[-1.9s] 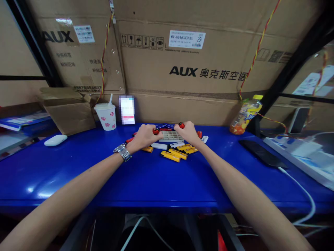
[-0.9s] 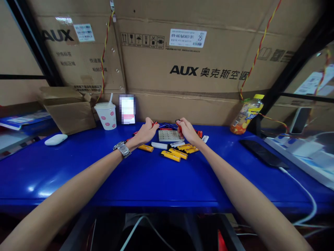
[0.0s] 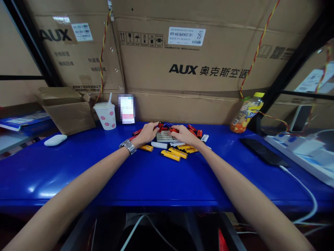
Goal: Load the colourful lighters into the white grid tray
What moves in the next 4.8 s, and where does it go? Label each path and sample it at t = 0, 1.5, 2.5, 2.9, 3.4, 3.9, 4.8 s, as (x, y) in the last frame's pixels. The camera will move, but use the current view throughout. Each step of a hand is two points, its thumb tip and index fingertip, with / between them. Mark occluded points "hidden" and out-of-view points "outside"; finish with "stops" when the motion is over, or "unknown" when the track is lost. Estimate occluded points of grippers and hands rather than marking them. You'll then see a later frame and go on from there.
red lighter: hidden hidden hidden (133, 138) (148, 124) (152, 122) (152, 125)
red lighter: hidden hidden (191, 130) (190, 130) (182, 124) (183, 129) (186, 125)
left hand: (159, 127)/(160, 130) (161, 123)/(161, 122) (142, 128)/(143, 130) (136, 140)/(133, 139) (153, 126)/(151, 125) (156, 120)/(154, 123) (156, 129)/(151, 130)
right hand: (169, 133)/(171, 135) (168, 129)/(168, 124) (190, 135)/(194, 132) (190, 135)/(192, 132) (183, 126)/(182, 125) (179, 119)/(184, 131) (179, 125)/(187, 131)

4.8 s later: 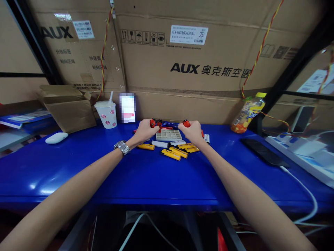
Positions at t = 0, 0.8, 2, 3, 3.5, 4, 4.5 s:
red lighter: (152, 123) (154, 124) (155, 126) (165, 129) (160, 130) stops
red lighter: (202, 133) (202, 133) (202, 133) (202, 133) (200, 132) (198, 131) (179, 127)
left hand: (157, 128)/(152, 129) (158, 127)/(154, 130) (159, 127)/(159, 123) (163, 125)/(161, 126) (158, 125)/(158, 126) (157, 126)/(154, 131) (147, 139)/(141, 137)
right hand: (180, 125)/(188, 130) (180, 125)/(188, 130) (174, 127)/(185, 131) (169, 127)/(170, 124) (195, 130)/(201, 127) (196, 130)/(200, 124) (176, 127)/(182, 122)

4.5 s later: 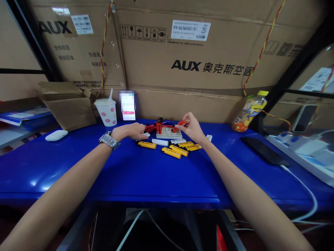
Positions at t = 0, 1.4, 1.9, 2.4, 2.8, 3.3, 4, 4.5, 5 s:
red lighter: (180, 125) (186, 125) (182, 126) (177, 128) (173, 130) (167, 127) (166, 127) (164, 129) (161, 130)
white lighter: (146, 135) (150, 115) (149, 118) (149, 117) (158, 124) (152, 123) (155, 126) (163, 125) (171, 121)
left hand: (148, 137)/(141, 135) (156, 115)/(150, 119) (155, 121)/(148, 123) (153, 122)/(147, 122) (168, 128)/(165, 125) (159, 128)/(154, 129) (159, 129)/(159, 123) (163, 130)/(161, 121) (152, 129)/(156, 130)
right hand: (176, 125)/(183, 120) (186, 113)/(186, 126) unknown

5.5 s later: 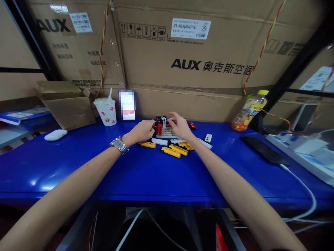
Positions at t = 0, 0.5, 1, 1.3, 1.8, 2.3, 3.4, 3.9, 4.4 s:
white lighter: (160, 142) (161, 142) (160, 138) (162, 136) (158, 128) (153, 121) stops
white lighter: (178, 140) (178, 140) (178, 140) (178, 140) (175, 136) (180, 124) (184, 123) (180, 123) (166, 123)
left hand: (151, 129)/(154, 129) (160, 143)/(157, 142) (161, 140)/(158, 138) (163, 135)/(162, 134) (162, 120)/(161, 122) (159, 110)/(154, 119) (156, 114)/(150, 119) (149, 112)/(147, 118) (152, 114)/(151, 120)
right hand: (169, 121)/(166, 115) (176, 131)/(171, 127) (171, 128)/(166, 115) (180, 137)/(175, 137) (170, 132)/(172, 131) (178, 115)/(178, 126) (178, 123)/(184, 128) (180, 114)/(174, 123) (168, 121)/(167, 122)

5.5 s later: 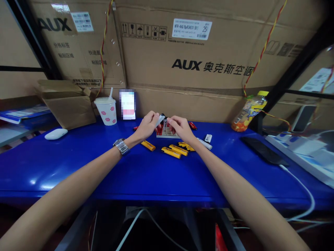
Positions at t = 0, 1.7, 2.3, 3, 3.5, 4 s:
white lighter: (208, 138) (208, 138) (208, 139) (204, 128) (201, 134) (184, 122)
white lighter: (205, 144) (205, 144) (205, 144) (205, 144) (204, 145) (172, 126)
left hand: (159, 114)/(158, 120) (167, 129)/(174, 117) (166, 130)/(173, 117) (165, 128)/(169, 119) (167, 129)/(171, 122) (176, 135)/(175, 123)
right hand: (167, 119)/(168, 126) (202, 130)/(205, 130) (200, 138)/(205, 137) (200, 133)/(203, 135) (199, 142)/(204, 139) (172, 127)/(176, 129)

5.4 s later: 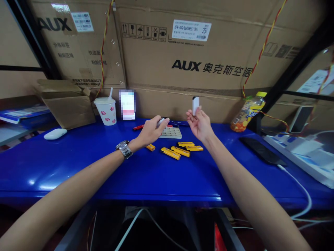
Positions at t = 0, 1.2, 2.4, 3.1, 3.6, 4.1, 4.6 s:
white lighter: (196, 105) (180, 121) (168, 126) hidden hidden hidden hidden
white lighter: (161, 122) (160, 123) (158, 122) (160, 123) (166, 122) (165, 130) (165, 130)
left hand: (168, 120)/(159, 128) (165, 125)/(158, 128) (161, 124)/(156, 125) (163, 125)/(158, 126) (164, 128)/(163, 120) (149, 137)/(146, 136) (145, 150)/(147, 142)
right hand: (194, 107)/(191, 112) (172, 121)/(179, 126) (169, 125)/(172, 129) (167, 124)/(169, 123) (172, 117)/(174, 120) (167, 127)/(169, 122) (163, 154)/(170, 149)

